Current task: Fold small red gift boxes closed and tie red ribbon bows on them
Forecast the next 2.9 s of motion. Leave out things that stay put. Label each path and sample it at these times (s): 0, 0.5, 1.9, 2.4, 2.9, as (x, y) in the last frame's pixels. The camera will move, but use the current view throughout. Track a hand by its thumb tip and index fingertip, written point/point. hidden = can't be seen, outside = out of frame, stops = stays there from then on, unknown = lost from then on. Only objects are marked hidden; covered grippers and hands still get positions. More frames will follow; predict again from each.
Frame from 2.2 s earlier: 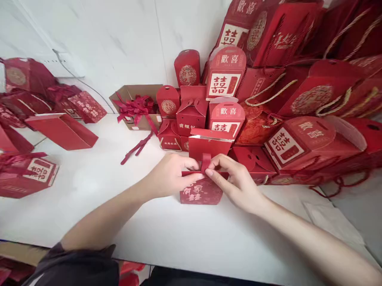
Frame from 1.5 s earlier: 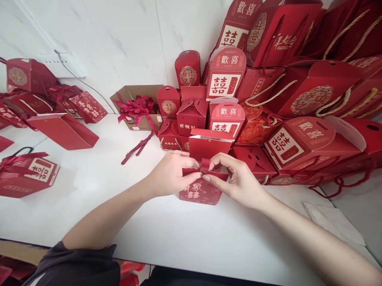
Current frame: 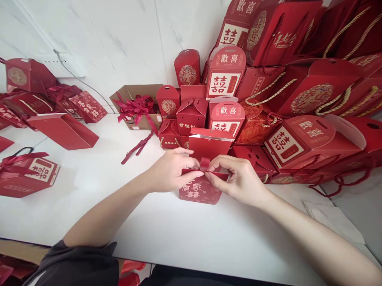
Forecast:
red floral gift box with gold characters: (201, 188) (201, 188) (42, 169) (35, 171) (35, 171)
left hand: (201, 172)/(200, 180) (201, 178)/(203, 174) (50, 147)/(16, 154) unknown
right hand: (209, 174)/(211, 175) (208, 171)/(210, 174) (191, 185)/(193, 195) (189, 187)/(192, 197) (189, 188)/(192, 198)

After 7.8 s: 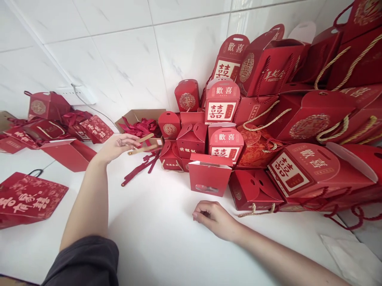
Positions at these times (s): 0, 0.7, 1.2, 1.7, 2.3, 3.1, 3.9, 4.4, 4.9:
red leather strap with gold stud: hidden hidden hidden hidden hidden hidden hidden (132, 138) (215, 186)
tan strap: (143, 139) (144, 162) stops
tan strap: hidden hidden hidden hidden (144, 136) (129, 150) (136, 160) (144, 173) (144, 173)
left hand: (137, 145)/(139, 139) (163, 132)/(164, 130) unknown
right hand: (194, 213)/(197, 223) (194, 212)/(197, 222) (194, 211)/(196, 221) (195, 212)/(196, 220) (195, 213)/(197, 222) (195, 216)/(197, 223) (195, 217)/(197, 224) (195, 216)/(197, 223) (198, 208)/(191, 183)

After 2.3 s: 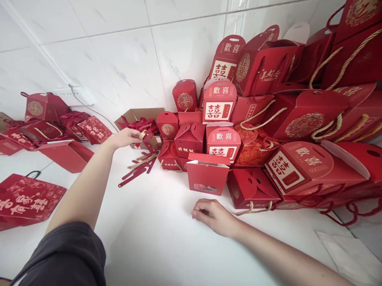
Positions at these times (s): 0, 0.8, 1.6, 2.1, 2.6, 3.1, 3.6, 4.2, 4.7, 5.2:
red leather strap with gold stud: hidden hidden hidden (130, 138) (211, 184) (237, 219) (190, 162) (209, 179) (206, 187) (207, 187)
tan strap: (143, 136) (127, 151) (134, 160) (143, 174) stops
left hand: (145, 143)/(145, 141) (141, 149)/(136, 146) (146, 150)/(143, 138) (136, 141)/(134, 137) (186, 189)/(185, 192) (204, 200)/(212, 204) (204, 187)/(204, 183) (207, 190)/(213, 182) (207, 197)/(199, 202) (207, 195)/(197, 201)
right hand: (194, 212)/(196, 221) (193, 216)/(196, 222) (194, 216)/(196, 223) (194, 216)/(196, 222) (195, 206)/(188, 182) (220, 207)/(216, 207) (224, 190)/(213, 191) (217, 196)/(214, 194) (212, 203)/(213, 202) (213, 200)/(212, 202)

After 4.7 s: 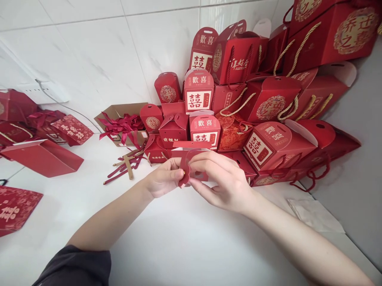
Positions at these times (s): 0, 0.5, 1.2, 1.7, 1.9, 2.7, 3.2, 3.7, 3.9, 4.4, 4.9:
plain red gift box with window: (192, 149) (192, 149) (192, 149) (192, 149) (192, 149) (191, 164) (192, 165) (194, 180) (194, 178) (188, 189) (185, 185)
red leather strap with gold stud: (186, 165) (187, 166) (187, 168) (179, 181) (182, 177) (205, 126) (205, 134) (202, 143) (201, 143) (201, 142) (195, 146)
left hand: (185, 173)/(181, 182) (187, 173)/(180, 182) (186, 172)/(177, 186) (176, 187)/(175, 193) (184, 189)/(180, 198) (183, 158)/(186, 151) (184, 167)/(183, 168) (182, 193)/(191, 195) (182, 192)/(190, 192) (178, 165)/(188, 169) (189, 179)/(191, 166)
right hand: (191, 179)/(190, 176) (192, 177)/(191, 178) (195, 180)/(188, 177) (192, 195)/(183, 187) (193, 193)/(183, 190) (202, 153)/(206, 151) (205, 150)/(209, 150) (204, 159)/(209, 159) (203, 160)/(209, 160) (198, 161)/(205, 160) (194, 163)/(197, 166)

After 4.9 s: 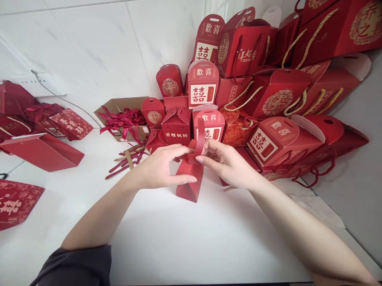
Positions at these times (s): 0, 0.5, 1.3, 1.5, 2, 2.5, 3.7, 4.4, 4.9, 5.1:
plain red gift box with window: (190, 179) (195, 172) (191, 174) (191, 174) (192, 174) (192, 174) (200, 182) stops
red leather strap with gold stud: (200, 140) (215, 123) (201, 171) (204, 178) (200, 180) (194, 164) (187, 166) stops
left hand: (193, 174)/(194, 160) (190, 159)/(190, 157) (187, 160)/(190, 162) (187, 160)/(189, 163) (186, 160)/(189, 161) (190, 164)/(190, 161) (185, 183)/(189, 180) (188, 182)/(187, 179) (189, 181)/(186, 179) (189, 181)/(184, 180)
right hand: (199, 158)/(201, 160) (208, 145)/(207, 145) (200, 160)/(198, 163) (200, 160)/(198, 162) (200, 159)/(198, 162) (198, 159)/(200, 160) (199, 165)/(195, 167) (197, 167)/(197, 170) (197, 165)/(196, 169) (196, 171)/(194, 172)

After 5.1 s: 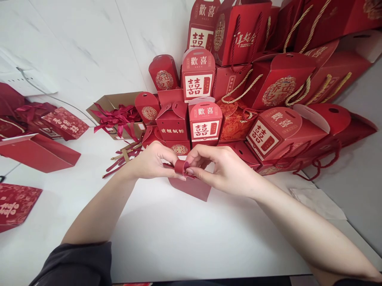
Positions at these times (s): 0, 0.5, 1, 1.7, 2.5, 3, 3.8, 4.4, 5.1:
plain red gift box with window: (191, 182) (192, 186) (194, 193) (195, 175) (193, 172) stops
red leather strap with gold stud: (180, 167) (179, 174) (186, 170) (185, 148) (188, 147) stops
left hand: (185, 180)/(179, 178) (186, 179)/(183, 178) (188, 180)/(192, 180) (187, 162)/(183, 160) (188, 156)/(189, 160) (188, 159)/(187, 163) (188, 158)/(189, 159) (189, 158)/(189, 159) (188, 158)/(182, 163)
right hand: (191, 169)/(189, 170) (195, 170)/(187, 176) (198, 177)/(195, 179) (196, 154)/(194, 157) (199, 151)/(199, 153) (194, 151)/(198, 155) (194, 158)/(195, 154) stops

